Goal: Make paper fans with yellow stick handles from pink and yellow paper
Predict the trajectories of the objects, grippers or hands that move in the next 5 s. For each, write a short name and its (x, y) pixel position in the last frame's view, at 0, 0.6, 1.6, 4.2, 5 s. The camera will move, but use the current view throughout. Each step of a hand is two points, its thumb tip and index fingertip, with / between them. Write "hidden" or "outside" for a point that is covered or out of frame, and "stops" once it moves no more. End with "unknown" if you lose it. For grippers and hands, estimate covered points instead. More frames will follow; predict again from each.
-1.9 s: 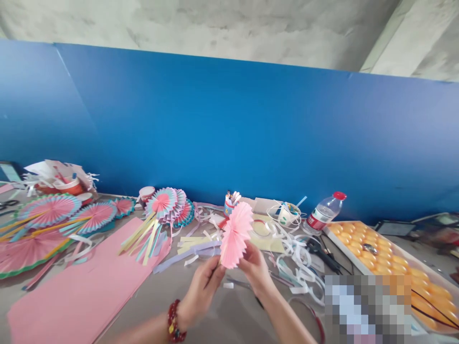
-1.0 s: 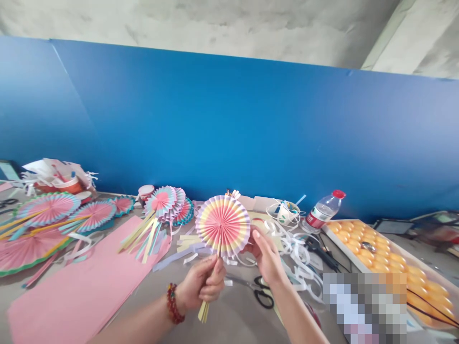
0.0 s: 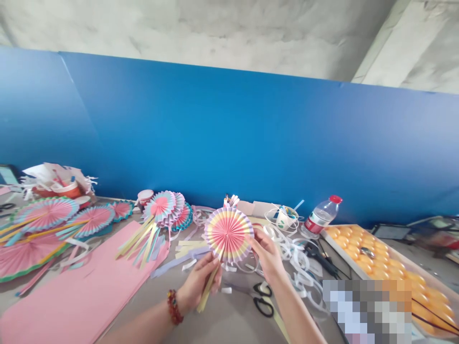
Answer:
pink, yellow and lilac paper fan: (229, 234) (224, 223) (162, 204) (232, 234) (186, 192)
pink, blue and lilac paper fan: (161, 205) (161, 205) hidden hidden (245, 224)
left hand: (219, 258)/(219, 265) (212, 245)/(208, 253) (151, 219)/(146, 220) (200, 244)/(199, 246) (183, 218)/(180, 225)
right hand: (246, 235)/(242, 230) (247, 236)/(239, 229) (232, 247)/(228, 247) unknown

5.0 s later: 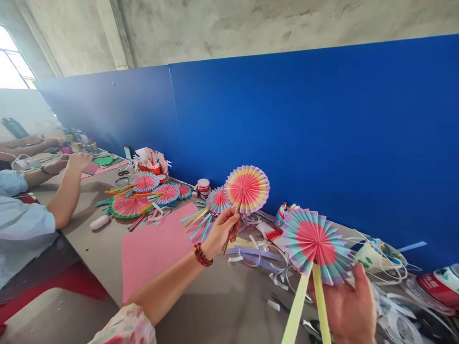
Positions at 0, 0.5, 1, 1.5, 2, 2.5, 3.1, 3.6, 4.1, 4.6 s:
pink, yellow and lilac paper fan: (247, 189) (255, 197) (273, 226) (283, 229) (295, 232) (307, 235) (239, 180) (235, 196) stops
pink, blue and lilac paper fan: (316, 245) (308, 246) (307, 246) (299, 245) (291, 242) (275, 239) (217, 179) (220, 191) (222, 191) hidden
left hand: (242, 214)/(236, 220) (249, 223)/(243, 227) (268, 255)/(263, 259) (282, 291)/(276, 273) (279, 281)/(272, 273) (271, 270)/(261, 271) (211, 199)/(205, 205) (210, 199)/(210, 202) (211, 194)/(210, 192) unknown
right hand: (353, 259)/(322, 245) (333, 261)/(313, 253) (323, 260)/(319, 256) (301, 260)/(305, 257) (299, 261)/(311, 244) (304, 268)/(307, 252) (301, 265)/(303, 247) (302, 264)/(300, 247) (302, 266)/(296, 251) (298, 268)/(291, 253)

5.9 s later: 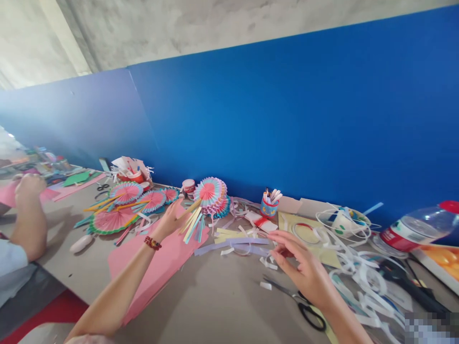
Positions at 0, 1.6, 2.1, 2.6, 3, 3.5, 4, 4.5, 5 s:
pink paper sheet: (158, 263) (150, 262) (226, 277) outside (257, 343) outside outside (247, 332) (247, 335)
left hand: (188, 213)/(184, 198) (145, 267)/(145, 275) (215, 309)/(226, 308) (223, 339)/outside (207, 299)/(207, 308) (199, 318)/(204, 328) (208, 332)/outside outside/(224, 319) outside/(238, 339)
right hand: (275, 250)/(267, 239) (307, 326)/(301, 307) (283, 313)/(279, 282) (292, 315)/(282, 291) (294, 324)/(271, 293) outside outside/(304, 320) (285, 335)/(272, 312) outside/(270, 330)

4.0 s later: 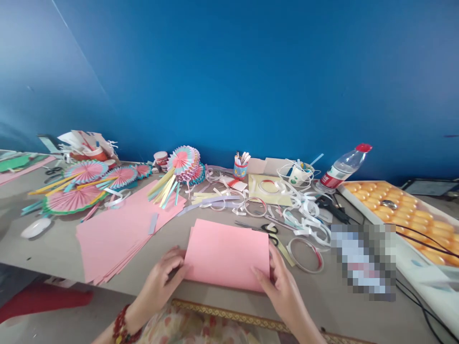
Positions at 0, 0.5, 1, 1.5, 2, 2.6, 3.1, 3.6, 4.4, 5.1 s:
pink paper sheet: (228, 254) (219, 251) (221, 259) (223, 256) (223, 255) (223, 256) (224, 257) (225, 257) (221, 252) (223, 256)
left hand: (188, 263)/(183, 277) (190, 271)/(201, 250) (205, 307)/(214, 264) (209, 305)/(217, 260) (209, 304)/(216, 260) (209, 293)/(217, 261) (204, 284)/(216, 265) (208, 294)/(215, 264) (207, 324)/(216, 265) (212, 321)/(216, 261)
right hand: (258, 264)/(264, 240) (250, 252)/(241, 242) (248, 263)/(239, 252) (250, 264)/(242, 251) (249, 264)/(242, 249) (256, 259)/(246, 249) (259, 263)/(246, 246) (259, 261)/(249, 245) (218, 290)/(219, 268) (221, 330)/(219, 293)

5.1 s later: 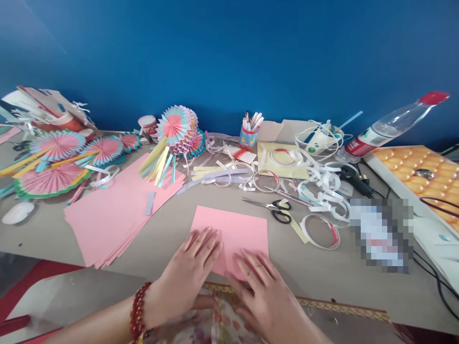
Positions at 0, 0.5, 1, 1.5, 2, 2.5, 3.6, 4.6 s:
pink paper sheet: (231, 239) (227, 238) (227, 242) (226, 246) (220, 212) (228, 204) (227, 199) (226, 201)
left hand: (223, 303)/(223, 243) (223, 334)/(232, 272) (185, 312)/(193, 265) (185, 308)/(194, 265) (184, 271)/(192, 236) (219, 231)/(228, 200) (222, 219)/(233, 199) (193, 213)/(203, 199)
right hand: (231, 306)/(228, 273) (230, 304)/(229, 277) (231, 301)/(226, 274) (282, 307)/(271, 286) (247, 253)/(241, 221) (247, 216)/(249, 190) (239, 221)/(236, 198) (262, 223)/(250, 206)

